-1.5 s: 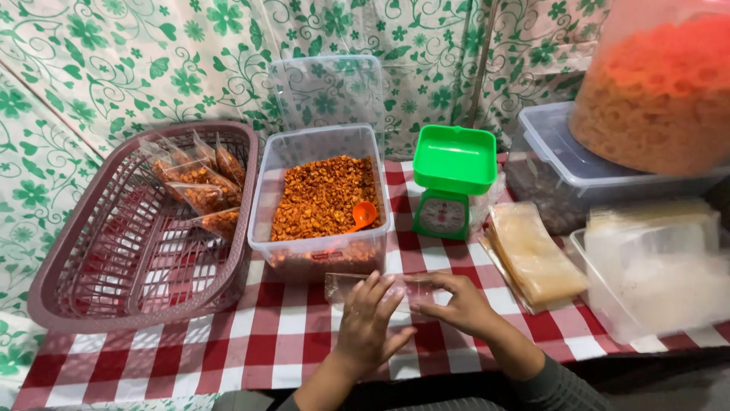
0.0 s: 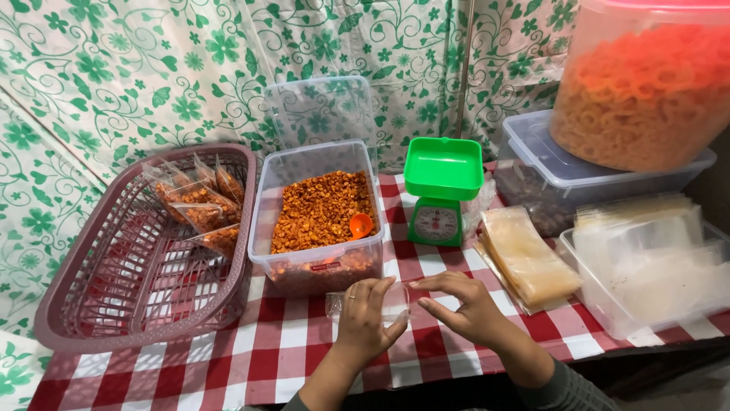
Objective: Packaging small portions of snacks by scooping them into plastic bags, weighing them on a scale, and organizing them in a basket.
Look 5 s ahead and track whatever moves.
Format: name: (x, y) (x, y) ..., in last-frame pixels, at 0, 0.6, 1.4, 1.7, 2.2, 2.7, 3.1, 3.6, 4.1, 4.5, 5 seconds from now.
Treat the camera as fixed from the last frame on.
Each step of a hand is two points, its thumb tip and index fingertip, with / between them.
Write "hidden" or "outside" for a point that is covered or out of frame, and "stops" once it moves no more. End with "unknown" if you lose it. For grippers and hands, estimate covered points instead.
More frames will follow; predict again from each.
clear plastic zip bag: (376, 305) (383, 303) (381, 297) (380, 295) (384, 293) (341, 273) (239, 201) (263, 201) stops
orange plastic scoop: (359, 229) (359, 229) (359, 229) (359, 229) (359, 229) (359, 229) (359, 229) (339, 257) (315, 237) (309, 228) (322, 225)
left hand: (407, 312)/(392, 281) (404, 311)/(387, 278) (400, 309)/(382, 275) (399, 306)/(382, 274) (401, 307)/(388, 275) (362, 293)/(348, 254) (271, 197)/(225, 183) (285, 201)/(250, 184) (286, 201)/(251, 184) stops
right hand: (420, 303)/(414, 289) (455, 270)/(449, 278) (433, 271)/(441, 272) (440, 264)/(441, 272) (443, 259)/(442, 264) (401, 234)/(398, 226) (378, 213)/(370, 191) (345, 263)/(337, 256) (327, 239)/(331, 238) (314, 235)/(319, 232) (318, 234)/(319, 234)

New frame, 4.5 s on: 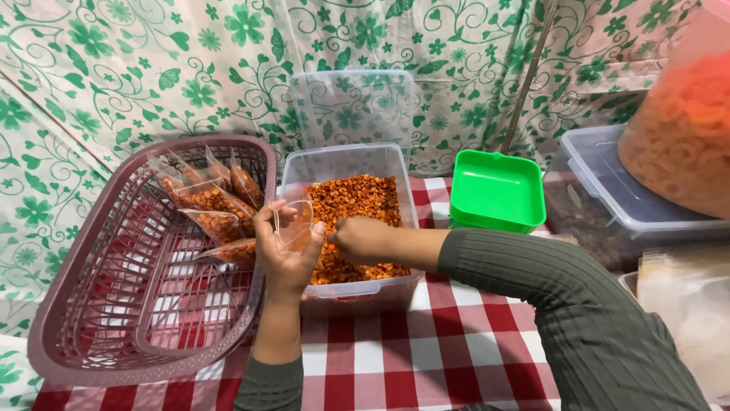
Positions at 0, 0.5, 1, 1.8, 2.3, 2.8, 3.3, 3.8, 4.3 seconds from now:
clear plastic zip bag: (293, 226) (292, 222) (291, 220) (325, 219) (330, 214) (306, 234) (285, 229) (288, 228) (297, 229)
orange plastic scoop: (333, 241) (352, 247) (365, 221) (402, 119) (352, 137) (348, 147) (342, 238) (335, 243) (361, 217)
left hand: (320, 226)/(282, 202) (320, 226)/(283, 202) (319, 220)/(282, 200) (353, 213)/(324, 181) (364, 207)/(330, 178) (331, 209)/(300, 186) (315, 224)/(282, 205) (317, 226)/(283, 206) (321, 225)/(291, 203)
right hand: (339, 252)/(345, 248) (349, 260)/(350, 259) (355, 216)/(359, 210) (411, 73)/(419, 69) (350, 112)/(349, 107) (347, 167)/(338, 158) (343, 258)/(351, 253) (333, 253)/(346, 255) (350, 192)/(354, 203)

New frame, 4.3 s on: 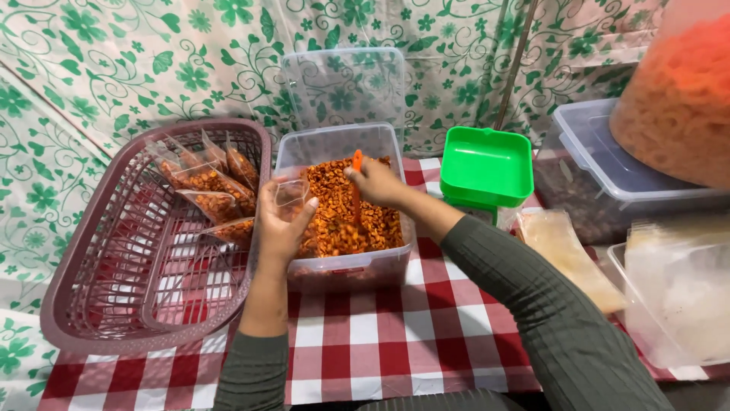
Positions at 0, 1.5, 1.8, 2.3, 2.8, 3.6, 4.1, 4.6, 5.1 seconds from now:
clear plastic zip bag: (293, 207) (293, 210) (289, 212) (293, 211) (296, 212) (341, 200) (335, 237) (299, 211) (306, 210)
orange plastic scoop: (357, 196) (352, 173) (352, 187) (352, 209) (367, 209) (384, 107) (330, 156) (349, 204) (374, 216)
left hand: (317, 202)/(287, 181) (319, 209)/(287, 188) (315, 211)/(281, 190) (317, 210)/(284, 189) (319, 209)/(285, 188) (367, 189)/(342, 165) (356, 181)/(340, 159) (320, 208)/(283, 186) (329, 208)/(292, 184)
right hand: (345, 171)/(350, 182) (351, 169)/(351, 169) (353, 217)/(355, 220) (345, 215)/(357, 213) (349, 183)/(360, 189) (381, 49)/(387, 54) (316, 201)/(307, 207) (349, 210)/(350, 213) (361, 186)/(360, 180)

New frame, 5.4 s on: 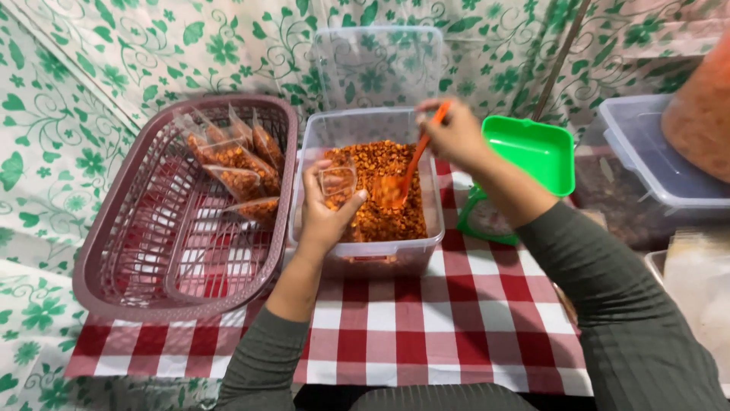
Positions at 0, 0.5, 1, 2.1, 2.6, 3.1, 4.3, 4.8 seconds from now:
clear plastic zip bag: (339, 194) (361, 185) (340, 183) (345, 189) (357, 200) (345, 171) (589, 152) (567, 147)
orange plastic scoop: (412, 163) (379, 109) (405, 139) (420, 126) (370, 127) hidden hidden hidden
left hand: (362, 193)/(328, 165) (384, 171)/(356, 143) (352, 155)/(322, 136) (364, 173)/(330, 147) (388, 176)/(354, 142) (359, 152)/(319, 123) (536, 136)/(509, 117) unknown
right hand: (422, 121)/(415, 111) (372, 67)/(366, 51) (410, 136)/(401, 132) (439, 74)/(436, 71) (368, 160)/(351, 146) (396, 244)/(409, 239) (471, 289)/(474, 229) (536, 300)/(486, 195)

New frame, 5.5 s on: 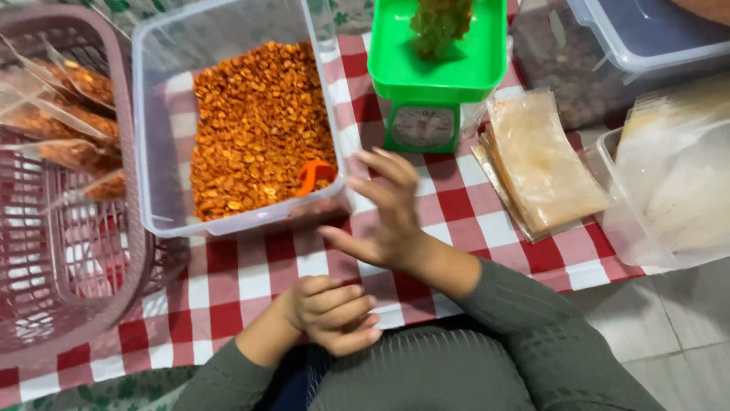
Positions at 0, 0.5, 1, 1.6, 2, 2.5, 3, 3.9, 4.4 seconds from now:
clear plastic zip bag: (440, 19) (440, 19) (440, 19) (440, 19) outside outside (389, 229) (397, 236) (396, 238)
left hand: (376, 318)/(375, 330) (379, 245)/(385, 236) (368, 235)/(373, 228) (369, 230)/(371, 224) (370, 229)/(371, 224) (370, 229)/(371, 225) (369, 243)/(357, 217) (383, 233)/(393, 223) (392, 233)/(395, 228)
right hand: (320, 232)/(344, 179) (349, 234)/(349, 211) (362, 211)/(356, 199) outside outside outside (387, 225)/(381, 182) (406, 240)/(407, 220) (399, 232)/(410, 229)

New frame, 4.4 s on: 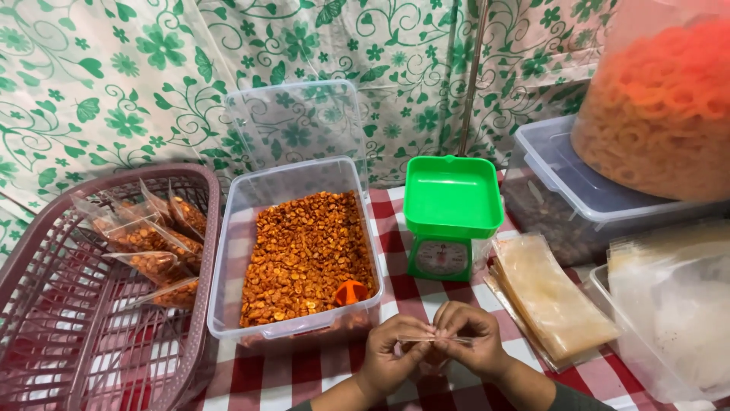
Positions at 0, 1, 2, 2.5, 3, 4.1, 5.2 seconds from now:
right hand: (436, 343)/(445, 340) (433, 344)/(443, 322) (434, 340)/(450, 312) (435, 339)/(450, 313) (434, 342)/(450, 321) (434, 348)/(444, 322) (444, 351)/(437, 327)

